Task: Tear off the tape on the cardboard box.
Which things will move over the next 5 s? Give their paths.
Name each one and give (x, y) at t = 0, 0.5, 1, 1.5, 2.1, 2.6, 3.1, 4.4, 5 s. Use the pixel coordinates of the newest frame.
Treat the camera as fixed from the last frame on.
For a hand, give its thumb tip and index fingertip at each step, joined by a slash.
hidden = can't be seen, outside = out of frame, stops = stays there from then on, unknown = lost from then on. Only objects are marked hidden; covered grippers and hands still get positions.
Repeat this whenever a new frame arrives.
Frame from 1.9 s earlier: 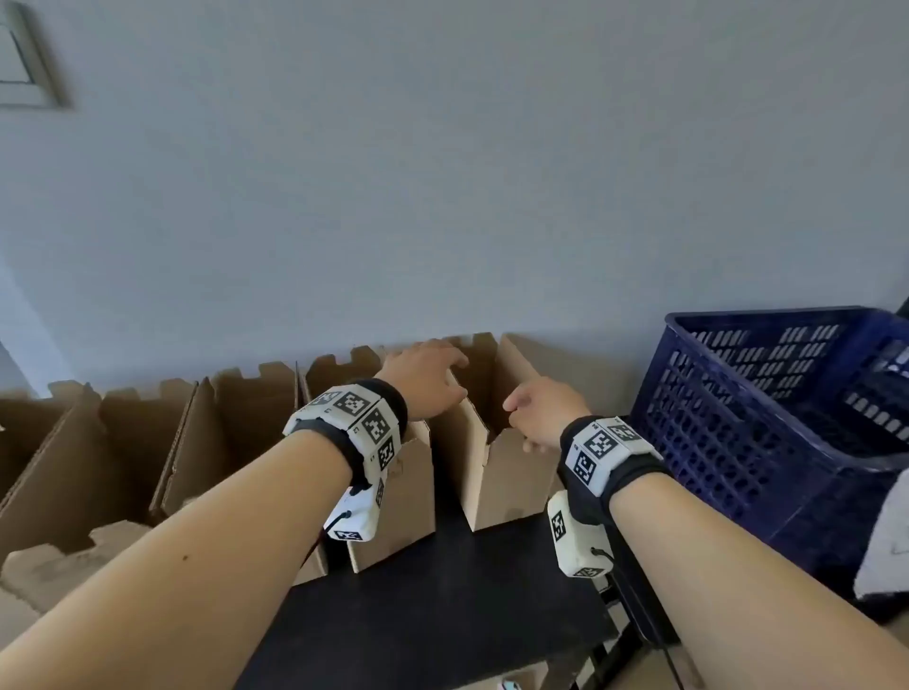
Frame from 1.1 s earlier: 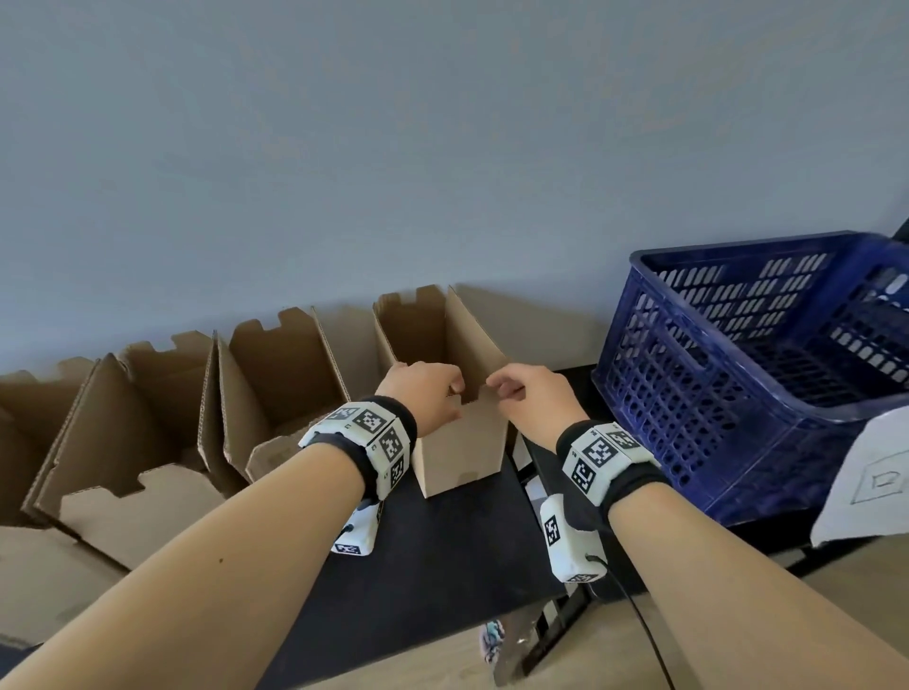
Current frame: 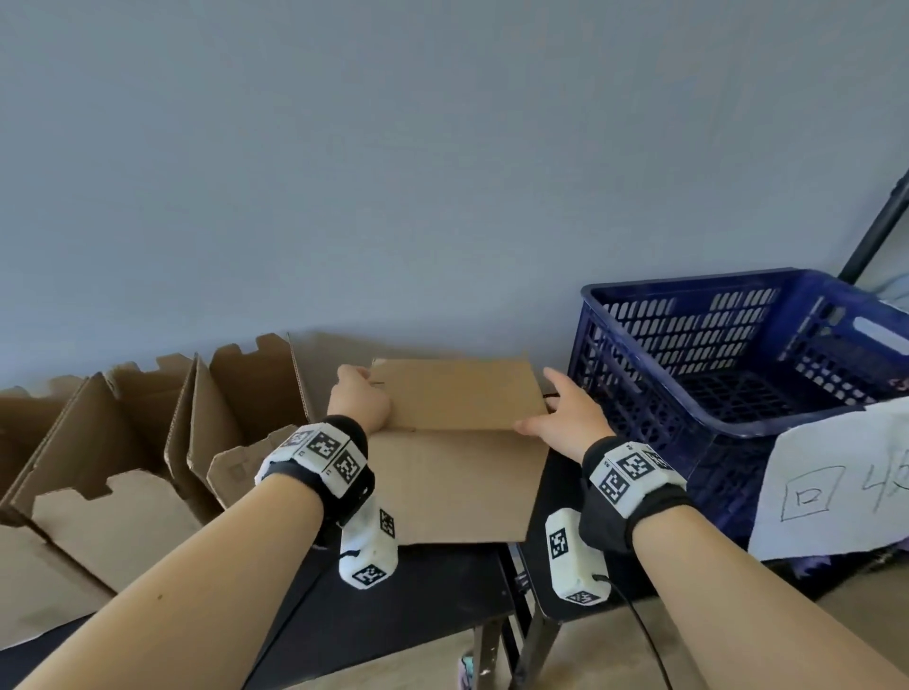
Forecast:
brown cardboard box: (454, 444) (447, 463) (415, 494) (399, 501) (417, 517) (415, 513) (415, 512) (417, 515) (451, 515)
left hand: (376, 392)/(363, 373) (413, 418)/(391, 393) (457, 462)/(435, 399) (442, 475)/(414, 404) (458, 492)/(435, 414) (457, 494)/(433, 417) (456, 493)/(436, 414) (458, 496)/(442, 413) (495, 489)/(454, 411)
right hand: (512, 424)/(545, 369) (498, 413)/(515, 385) (479, 441)/(483, 425) (453, 438)/(461, 430) (471, 448)/(479, 446) (470, 456)/(476, 449) (483, 438)/(465, 435) (484, 438)/(477, 447) (486, 433)/(487, 437)

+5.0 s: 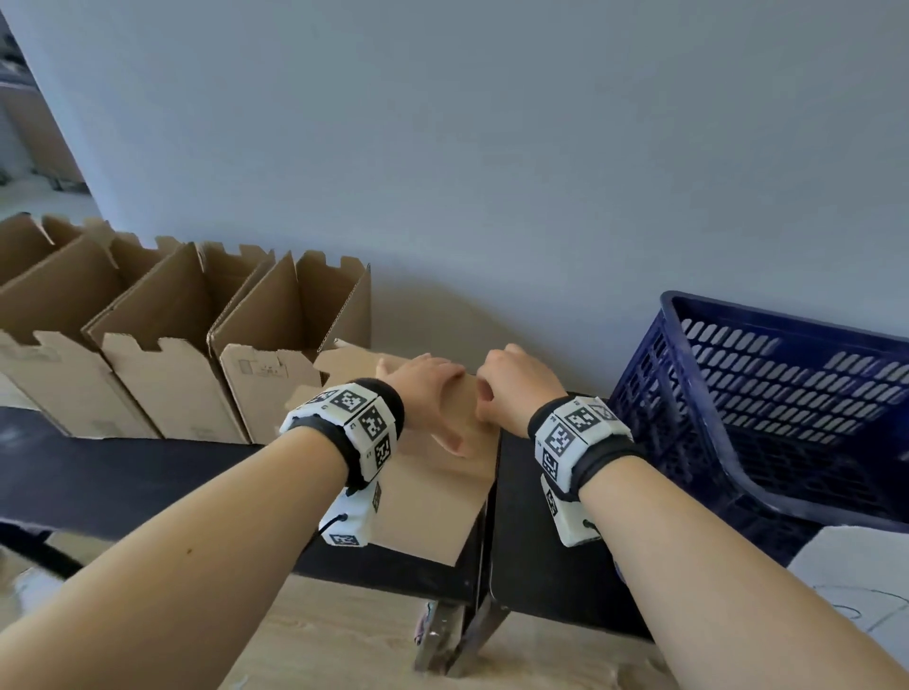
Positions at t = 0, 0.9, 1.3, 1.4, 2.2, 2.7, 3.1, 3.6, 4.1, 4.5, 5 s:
right hand: (485, 396)/(487, 401) (478, 405)/(479, 404) (488, 405)/(486, 411) (490, 407)/(489, 412) (501, 422)/(496, 421) (508, 449)/(510, 453) (508, 438)/(520, 442) (520, 426)/(504, 433) (533, 427)/(498, 433) (510, 438)/(498, 435) (509, 443)/(502, 447)

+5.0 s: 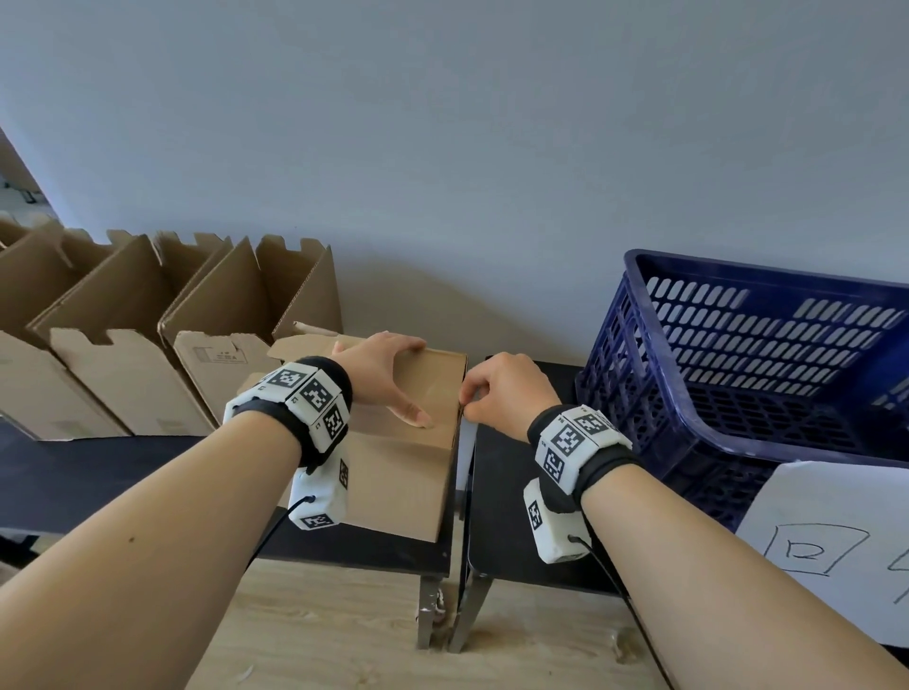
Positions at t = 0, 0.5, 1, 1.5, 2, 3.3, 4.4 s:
strip of brown packing tape: hidden hidden hidden (460, 417) (477, 424) hidden (477, 428)
right hand: (468, 408)/(460, 411) (464, 407)/(460, 407) (462, 408)/(461, 409) (444, 407)/(461, 405) (462, 416)/(462, 414) (461, 394)/(459, 382) (465, 406)/(459, 408)

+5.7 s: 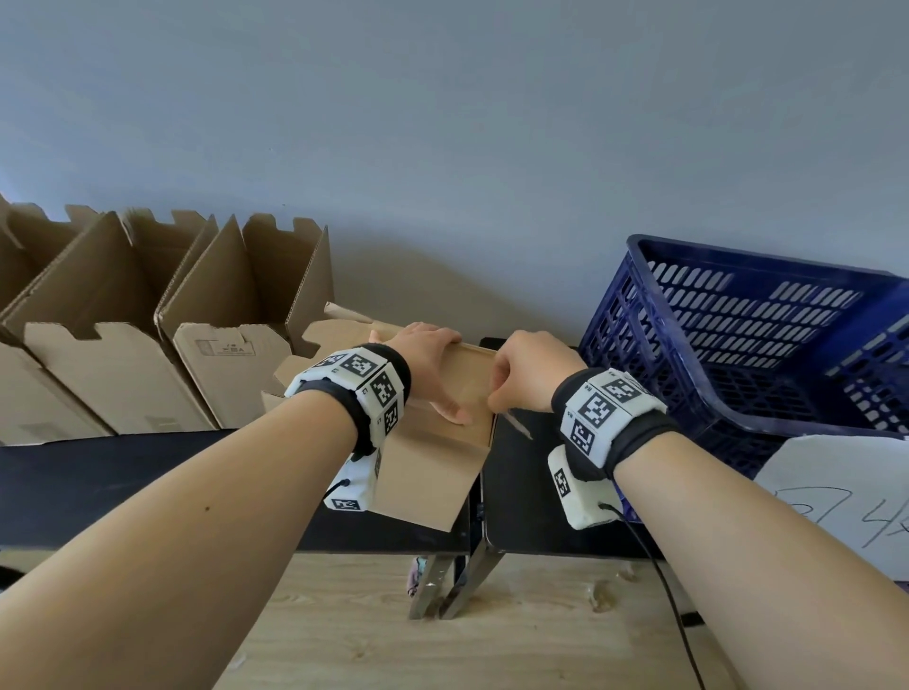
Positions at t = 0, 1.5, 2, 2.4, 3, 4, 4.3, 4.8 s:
brown cardboard box: (423, 430) (422, 433) (423, 433) (425, 436) (424, 434) (444, 438) (446, 439) (460, 423)
strip of brown packing tape: (514, 423) (512, 420) (519, 425) (522, 424) (531, 427) (527, 418) (521, 417) (528, 338)
left hand: (471, 423)/(460, 334) (475, 429)/(464, 334) (469, 454)/(475, 340) (472, 454)/(477, 340) (473, 453)/(479, 340) (520, 430)/(533, 388) (523, 430)/(532, 388) (527, 346)/(511, 297)
right hand: (493, 403)/(495, 399) (480, 416)/(496, 410) (473, 405)/(488, 401) (486, 392)/(498, 386) (516, 379)/(516, 391) (537, 409)/(532, 407) (518, 428)/(520, 434) (524, 346)/(531, 341)

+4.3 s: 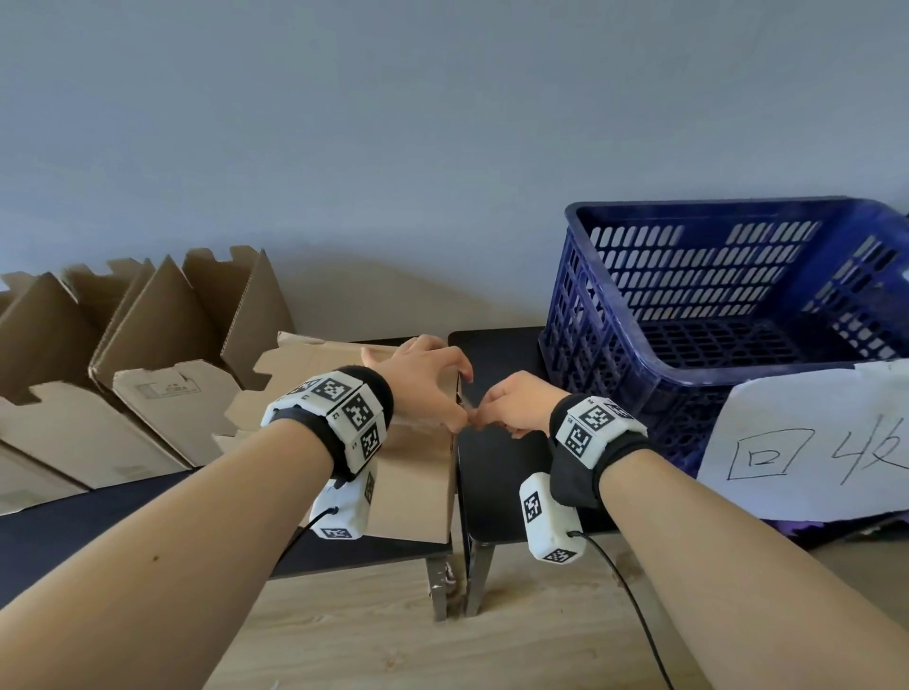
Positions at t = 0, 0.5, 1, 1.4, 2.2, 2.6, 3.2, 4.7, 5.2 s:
brown cardboard box: (391, 444) (391, 427) (348, 429) (357, 426) (388, 411) (380, 419) (389, 412) (376, 412) (368, 384)
strip of brown packing tape: (469, 408) (449, 329) (362, 337) (394, 344) (436, 335) (455, 325) (458, 353) (517, 318) (456, 258)
left hand: (466, 422)/(475, 378) (449, 337)/(433, 290) (390, 391)/(355, 310) (357, 420)/(326, 330) (401, 432)/(406, 315) (397, 440)/(396, 326) (439, 432)/(437, 323) (422, 405)/(405, 299) (396, 383)/(346, 272)
right hand: (466, 420)/(472, 425) (448, 338)/(451, 331) (364, 329)/(368, 328) (420, 333)/(427, 335) (480, 323)/(462, 316) (513, 285)/(496, 288) (460, 339)/(473, 344) (567, 298)/(563, 290) (414, 274)/(422, 273)

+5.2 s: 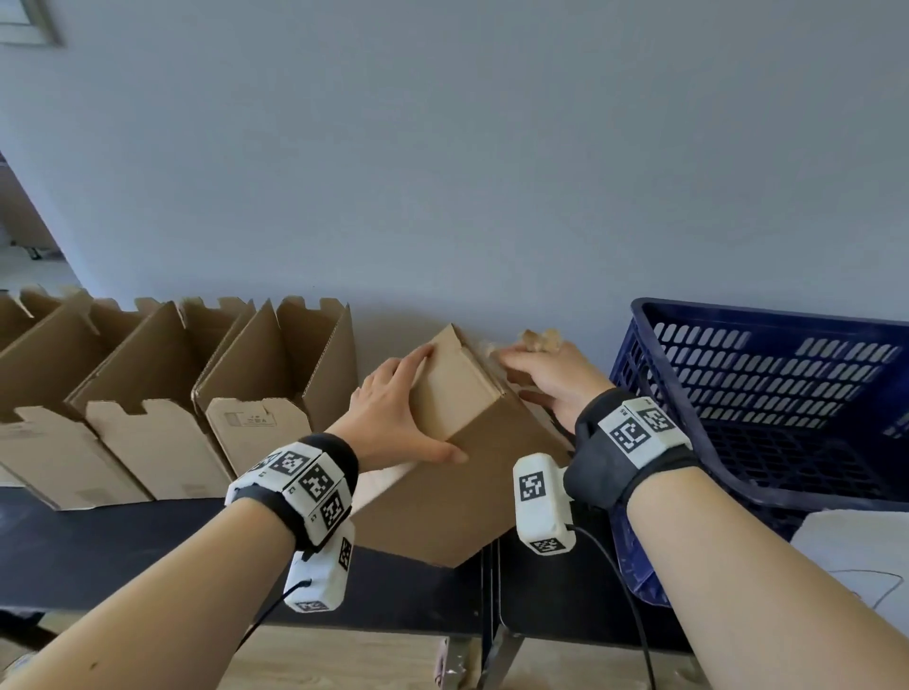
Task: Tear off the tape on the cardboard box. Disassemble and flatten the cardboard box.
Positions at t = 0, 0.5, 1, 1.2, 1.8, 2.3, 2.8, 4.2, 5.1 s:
brown cardboard box: (447, 452) (430, 443) (429, 450) (433, 456) (403, 465) (403, 465) (403, 465) (403, 465) (436, 417)
strip of brown packing tape: (534, 343) (497, 317) (481, 336) (473, 368) (463, 368) (344, 385) (210, 503) (245, 530) hidden
left hand: (465, 453)/(431, 341) (472, 425)/(439, 366) (413, 360)/(432, 358) (412, 381)/(419, 378) (408, 373)/(399, 350) (301, 386)/(304, 387) (132, 503)/(147, 503) (296, 419)/(301, 424) (364, 382)/(356, 438)
right hand: (493, 351)/(500, 352) (458, 335)/(468, 337) (443, 366)/(456, 367) (445, 396)/(465, 390) (461, 364)/(478, 374) (361, 369)/(379, 368) (199, 436)/(197, 422) (296, 375)/(285, 382) (515, 368)/(522, 369)

